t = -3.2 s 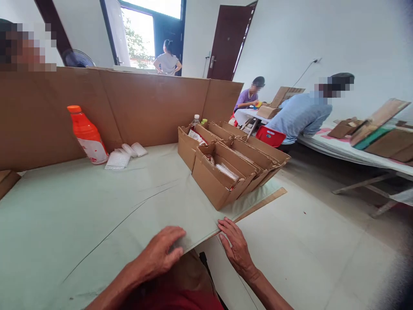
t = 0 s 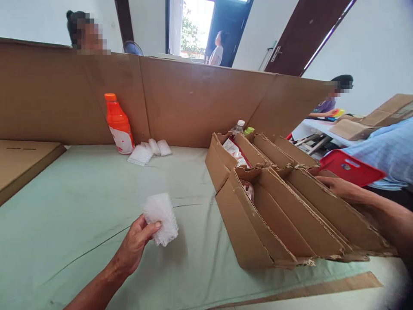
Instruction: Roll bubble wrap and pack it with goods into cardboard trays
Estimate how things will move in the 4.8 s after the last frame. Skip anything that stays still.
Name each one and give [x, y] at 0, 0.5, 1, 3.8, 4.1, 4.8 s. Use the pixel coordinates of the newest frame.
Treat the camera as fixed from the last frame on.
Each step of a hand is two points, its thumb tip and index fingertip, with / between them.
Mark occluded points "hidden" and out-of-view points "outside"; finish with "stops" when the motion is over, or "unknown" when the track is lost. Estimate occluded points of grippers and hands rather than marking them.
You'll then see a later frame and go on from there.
folded bubble wrap piece: [161, 219] [152, 217] [151, 208] [140, 167] stops
folded bubble wrap piece: hidden hidden [265, 149] [157, 149] stops
long bubble wrap sheet: hidden hidden hidden hidden [232, 115] [144, 146]
left hand: [162, 218]/[164, 214] [155, 218]/[153, 211] [149, 205]/[151, 206] [156, 182]/[154, 167] stops

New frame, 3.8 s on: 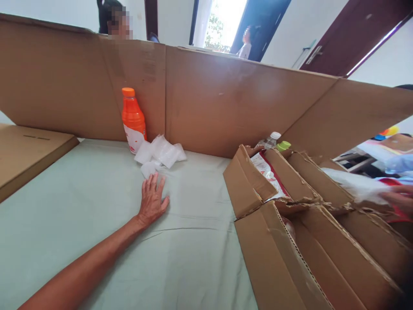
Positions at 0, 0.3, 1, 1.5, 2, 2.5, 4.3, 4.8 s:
long bubble wrap sheet: hidden [271, 128] [154, 149] stops
bubble wrap strip: hidden hidden hidden hidden hidden [333, 187] [165, 177] [163, 175]
left hand: [165, 195]/[164, 177] [164, 195]/[167, 180] [164, 195]/[164, 182] [164, 196]/[168, 187] stops

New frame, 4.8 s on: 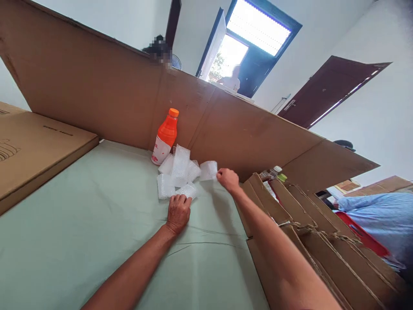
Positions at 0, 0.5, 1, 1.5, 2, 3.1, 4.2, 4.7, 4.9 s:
cardboard tray with red snack packets: [303, 271] [303, 271] [303, 271] [303, 271] [303, 271] [311, 295] [184, 274] [125, 211] [121, 212]
curled bubble wrap piece: [208, 171] [204, 173] [195, 165] [200, 168] [202, 171] stops
left hand: [185, 205]/[190, 203] [186, 207]/[190, 199] [191, 207]/[188, 194] [187, 204]/[192, 197] [190, 205]/[195, 200] [200, 242]/[202, 228] [141, 291]/[133, 255] [110, 241]/[98, 229] [106, 240]/[93, 233]
right hand: [218, 174]/[217, 176] [207, 175]/[206, 171] [193, 174]/[193, 169] [199, 175]/[198, 170] [209, 176]/[206, 171] [311, 296]/[317, 282] outside/[217, 287] [194, 217]/[189, 208] [197, 190]/[197, 184]

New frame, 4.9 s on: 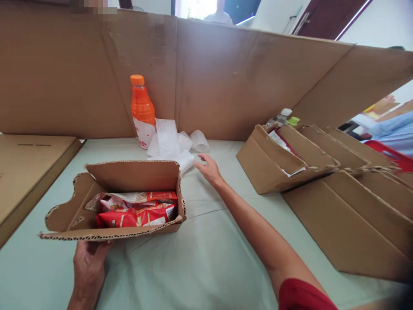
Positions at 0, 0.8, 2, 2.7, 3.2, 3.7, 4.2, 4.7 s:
cardboard tray with red snack packets: [119, 205] [120, 201] [108, 201] [104, 213] stops
bubble wrap strip: [186, 162] [186, 162] [204, 184] [209, 241] [209, 241] [205, 228] [205, 240] [200, 241]
left hand: [110, 233]/[99, 229] [109, 234]/[96, 226] [96, 231]/[85, 227] [200, 302]/[209, 277] [192, 287]/[201, 291] [186, 246]/[188, 227] [191, 271]/[200, 255] [190, 263]/[191, 245]
right hand: [194, 163]/[193, 156] [220, 231]/[212, 217] [220, 216]/[210, 198] [230, 288]/[219, 283] [211, 194]/[202, 184] [241, 283]/[232, 267] [217, 267]/[208, 262] [217, 274]/[206, 265]

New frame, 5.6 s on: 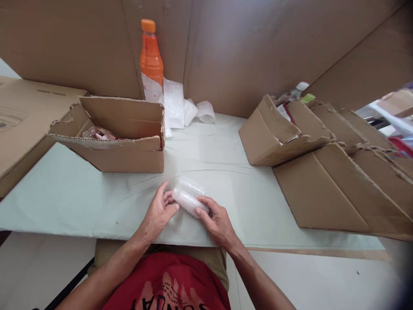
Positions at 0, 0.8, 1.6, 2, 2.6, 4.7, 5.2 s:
cardboard tray with red snack packets: [113, 138] [113, 138] [113, 138] [113, 138] [147, 139] [24, 66] [31, 74]
bubble wrap strip: [190, 198] [170, 196] [103, 115] [111, 116] [148, 128] hidden hidden
left hand: [176, 201]/[168, 181] [167, 194]/[164, 177] [85, 150]/[72, 125] [79, 150]/[32, 115] [122, 162]/[115, 149] [69, 111]/[43, 101] [122, 153]/[123, 149]
right hand: [197, 207]/[193, 199] [194, 201]/[192, 190] [141, 125]/[144, 129] unknown

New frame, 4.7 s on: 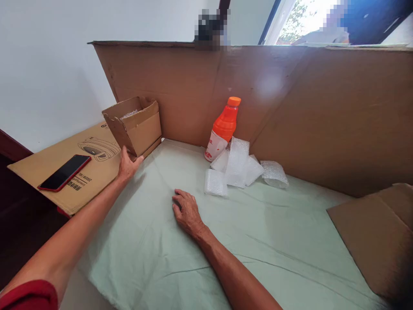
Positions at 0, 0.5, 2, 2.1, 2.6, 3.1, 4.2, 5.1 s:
cardboard tray with white and blue snack packets: [374, 237] [374, 237] [278, 269] [265, 253] [178, 198] [190, 207] [211, 189] [231, 185]
long bubble wrap sheet: [237, 162] [237, 162] [237, 162] [237, 162] [237, 162] [246, 163] [311, 260] [311, 260]
left hand: [146, 157]/[132, 145] [175, 207]/[175, 200] outside/[250, 280] outside/[234, 265] [174, 231]/[165, 218] [180, 233]/[170, 214] [197, 218]/[187, 194] [203, 210]/[194, 186]
right hand: [176, 206]/[171, 199] [170, 232]/[169, 224] outside outside [249, 238]/[240, 225] [243, 181]/[244, 184] [246, 246]/[245, 225] [270, 262]/[272, 236]

